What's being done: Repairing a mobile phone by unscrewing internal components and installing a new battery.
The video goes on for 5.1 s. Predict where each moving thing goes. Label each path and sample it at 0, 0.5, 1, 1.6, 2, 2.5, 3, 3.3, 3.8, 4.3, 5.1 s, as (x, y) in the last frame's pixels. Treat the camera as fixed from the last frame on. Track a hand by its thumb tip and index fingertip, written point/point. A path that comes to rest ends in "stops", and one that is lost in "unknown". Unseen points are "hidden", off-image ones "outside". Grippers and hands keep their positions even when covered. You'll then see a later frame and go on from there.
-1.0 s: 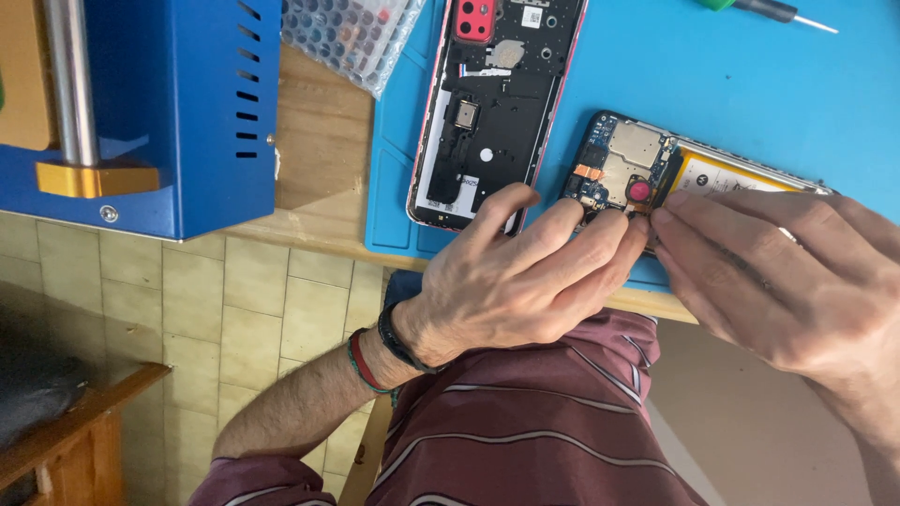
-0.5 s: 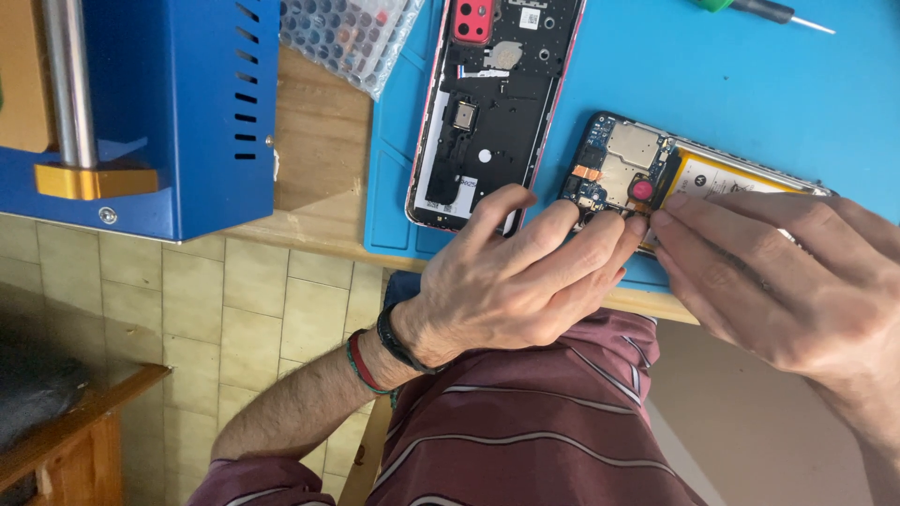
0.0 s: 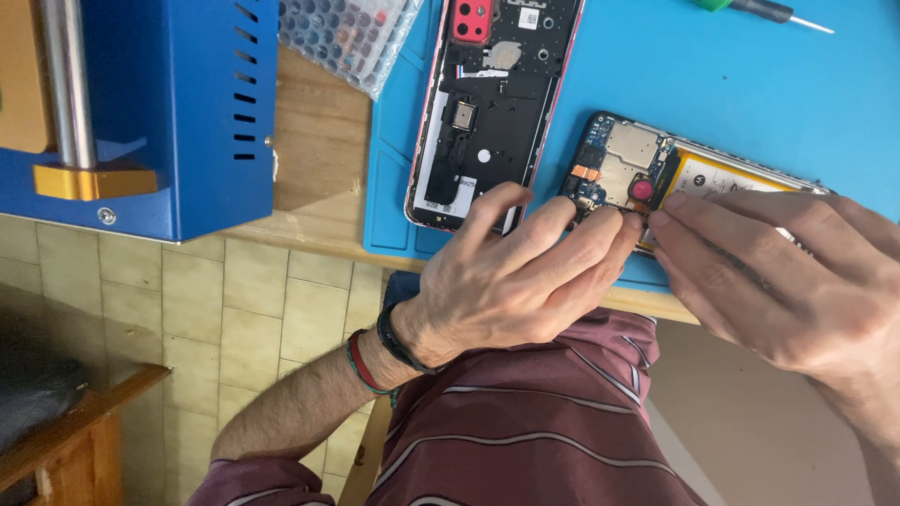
left hand: (617, 245)/(627, 221) (618, 245)/(626, 223) (621, 234)/(626, 227) (612, 230)/(624, 224) (612, 240)/(629, 217) (612, 241)/(631, 220) (614, 235)/(634, 217) (604, 228)/(609, 233) (617, 223)/(621, 222) (613, 240)/(633, 222) (632, 229)/(631, 218)

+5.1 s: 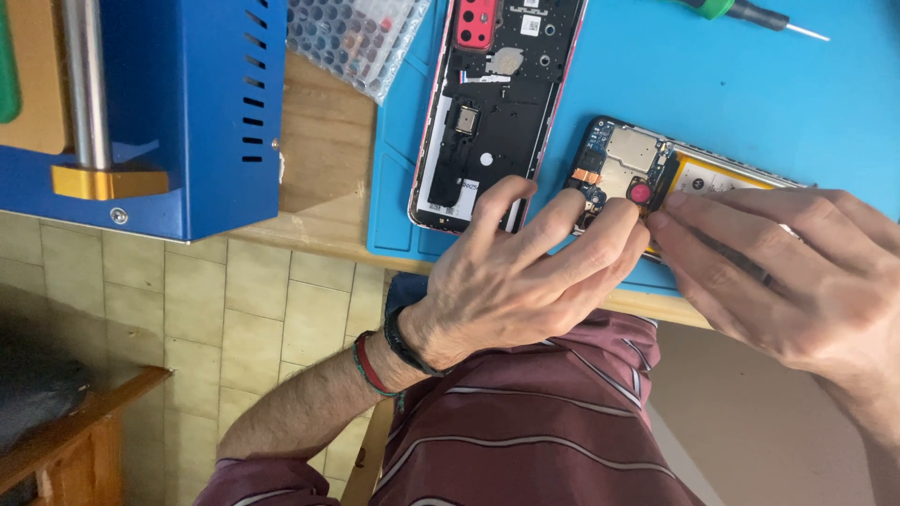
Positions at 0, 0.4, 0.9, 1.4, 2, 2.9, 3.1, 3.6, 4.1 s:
opened phone with exposed circuit board and battery: (690, 201) (690, 202) (695, 201) (725, 210) (777, 216) (863, 222) (820, 204) (779, 200) (877, 209)
left hand: (631, 231)/(630, 220) (610, 255)/(630, 218) (623, 246)/(644, 220) (640, 244)/(665, 217) (716, 263)/(749, 194) (757, 232)/outside (746, 200)/outside (443, 272)/(449, 253) (386, 353)/(374, 321)
right hand: (661, 223)/(656, 224) (661, 228)/(650, 222) (684, 246)/(681, 212) (887, 233)/(899, 191) outside (875, 290)/outside (887, 196)/(844, 189) (811, 189)/(775, 176) outside/(889, 180)

